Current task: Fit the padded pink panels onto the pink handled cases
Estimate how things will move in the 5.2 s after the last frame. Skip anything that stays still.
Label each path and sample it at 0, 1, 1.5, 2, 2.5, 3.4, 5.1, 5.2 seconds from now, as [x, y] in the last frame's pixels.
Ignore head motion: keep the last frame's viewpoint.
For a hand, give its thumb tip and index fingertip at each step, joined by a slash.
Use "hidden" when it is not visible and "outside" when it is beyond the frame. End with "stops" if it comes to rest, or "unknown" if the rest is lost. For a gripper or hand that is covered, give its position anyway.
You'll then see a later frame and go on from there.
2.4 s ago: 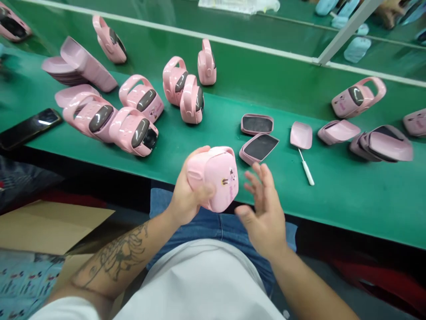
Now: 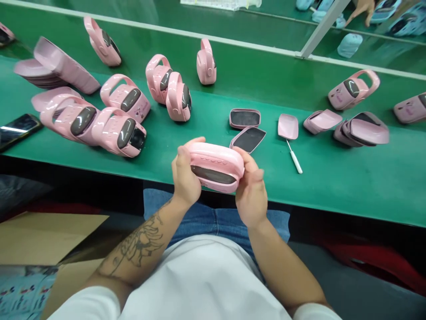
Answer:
pink handled case: [214, 166] [212, 162] [211, 160] [232, 162] [234, 166] [277, 80] [304, 73] [304, 73]
pink handled case: [206, 63] [206, 63] [206, 63] [206, 63] [206, 63] [206, 63] [264, 4] outside
padded pink panel: [245, 117] [245, 117] [245, 117] [245, 117] [245, 117] [241, 116] [311, 82] [318, 74]

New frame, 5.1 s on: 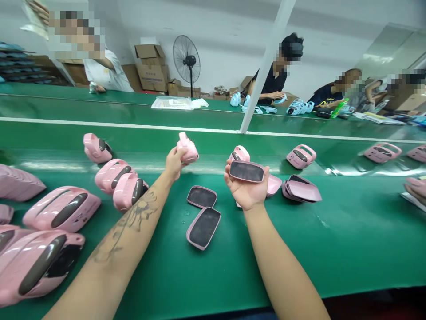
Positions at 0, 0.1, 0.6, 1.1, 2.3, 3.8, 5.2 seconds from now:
pink handled case: [188, 149] [185, 158] [162, 270] outside outside outside outside
padded pink panel: [247, 172] [246, 172] [213, 252] outside outside outside outside
left hand: [190, 144]/[191, 145] [174, 149]/[187, 152] [163, 308]/[170, 238] outside/[160, 277] outside/[151, 298] outside/[172, 288] outside/[126, 293]
right hand: [270, 162]/[240, 157] [273, 163]/[241, 155] [251, 244]/[202, 226] outside/[182, 265] outside outside/[164, 298] outside/[170, 285]

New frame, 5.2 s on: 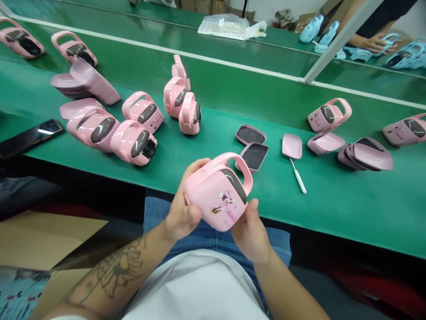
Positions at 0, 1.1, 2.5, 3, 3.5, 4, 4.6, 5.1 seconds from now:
pink handled case: [217, 189] [236, 205] [231, 199] [230, 198] [230, 198] [228, 200] [231, 195] [237, 194]
padded pink panel: [221, 201] [229, 224] [222, 210] [219, 210] [220, 210] [217, 211] [221, 204] [228, 204]
left hand: [195, 211]/[207, 160] [227, 216]/[223, 178] [237, 222]/[229, 175] [227, 217]/[232, 181] [226, 214]/[236, 185] [225, 213]/[234, 186] [235, 217]/[234, 178] [231, 212]/[232, 175]
right hand: [254, 196]/[226, 177] [247, 214]/[248, 187] [232, 218]/[247, 207] [231, 216]/[243, 208] [227, 215]/[245, 210] [223, 215]/[244, 211] [226, 213]/[247, 204] [231, 211]/[253, 203]

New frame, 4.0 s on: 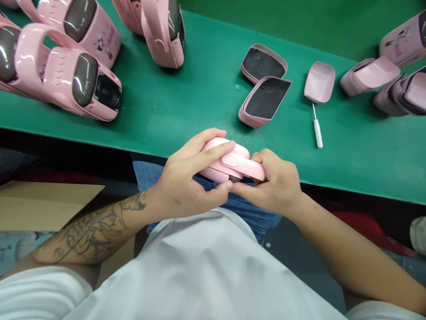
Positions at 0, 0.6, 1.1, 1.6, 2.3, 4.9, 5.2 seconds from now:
pink handled case: [230, 162] [234, 158] [241, 156] [241, 156] [210, 129] [246, 116] [269, 131]
padded pink panel: [215, 176] [220, 168] [230, 167] [231, 166] [202, 154] [241, 149] [271, 161]
left hand: [225, 178]/[239, 144] [239, 182]/[240, 131] [234, 177]/[235, 128] [239, 175]/[240, 125] [170, 94]/[192, 111] [101, 24]/[230, 79] [270, 191]/[270, 71]
right hand: [223, 180]/[249, 173] [226, 177]/[254, 166] [233, 175]/[261, 164] [235, 170]/[262, 167] [219, 172]/[234, 122] [366, 145]/[271, 75] [401, 109]/[304, 89]

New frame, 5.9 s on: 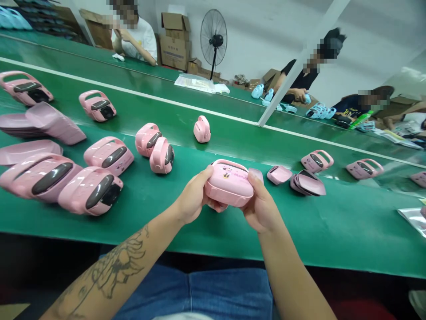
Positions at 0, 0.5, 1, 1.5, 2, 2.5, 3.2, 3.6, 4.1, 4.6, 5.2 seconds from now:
pink handled case: [229, 182] [246, 133] [253, 142] stops
pink handled case: [202, 130] [202, 130] [202, 130] [202, 130] [202, 130] [223, 123] [175, 236] [175, 250] [174, 263] stops
padded pink panel: [230, 178] [241, 136] hidden hidden hidden hidden [226, 212] [201, 246] [191, 264] stops
padded pink panel: [221, 172] [221, 172] [219, 171] [220, 167] [247, 148] [260, 150] hidden hidden hidden hidden hidden
left hand: [215, 164]/[229, 176] [205, 156]/[205, 154] [210, 165]/[210, 168] [209, 160]/[210, 164] [222, 139]/[219, 137] [223, 129]/[219, 130] [178, 247]/[176, 202] [180, 259]/[180, 215] [184, 268]/[183, 221] [186, 272]/[184, 228] [193, 270]/[196, 234]
right hand: [247, 168]/[229, 167] [244, 134]/[252, 133] [232, 155]/[236, 152] [224, 159]/[227, 161] [263, 143]/[243, 141] [281, 145]/[257, 138] [256, 214]/[224, 193] [192, 295]/[205, 215] [174, 317]/[198, 230] [173, 315]/[195, 238] [177, 306]/[194, 237]

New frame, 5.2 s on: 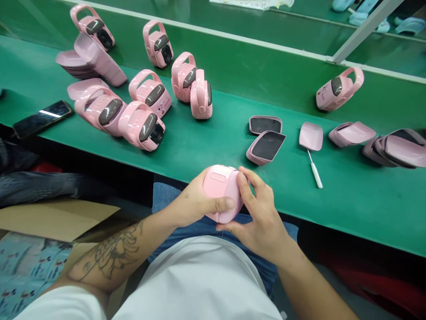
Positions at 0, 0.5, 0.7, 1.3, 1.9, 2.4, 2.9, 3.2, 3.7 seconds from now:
pink handled case: [219, 191] [221, 191] [221, 192] [220, 196] [222, 191] [221, 178] [235, 184] [237, 186] [240, 183]
padded pink panel: [232, 198] [233, 196] [234, 200] [231, 207] [233, 198] [227, 189] [231, 200] stops
left hand: [239, 201]/[236, 175] [239, 196]/[233, 172] [240, 203]/[231, 170] [238, 207]/[225, 171] [236, 184]/[231, 167] [217, 201]/[215, 151] [236, 195]/[231, 163] [236, 196]/[233, 165] [221, 173]/[235, 163]
right hand: [217, 225]/[240, 174] [216, 228]/[242, 172] [216, 230]/[243, 177] [213, 232]/[243, 185] [216, 235]/[244, 169] [255, 202]/[249, 174] [256, 193]/[246, 171] [254, 198]/[244, 171] [245, 209]/[249, 174]

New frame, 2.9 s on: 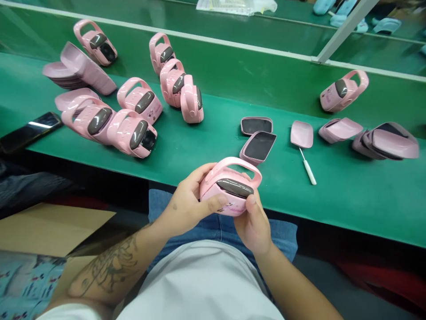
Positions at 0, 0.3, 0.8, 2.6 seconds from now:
pink handled case: [228, 187] [230, 189] [232, 185] [217, 157]
padded pink panel: [224, 203] [225, 205] [226, 203] [215, 176]
left hand: [227, 198]/[223, 166] [227, 199]/[224, 168] [211, 177]/[226, 166] unknown
right hand: [249, 195]/[239, 172] [246, 199]/[236, 173] [236, 212]/[241, 175] [216, 168]/[225, 133]

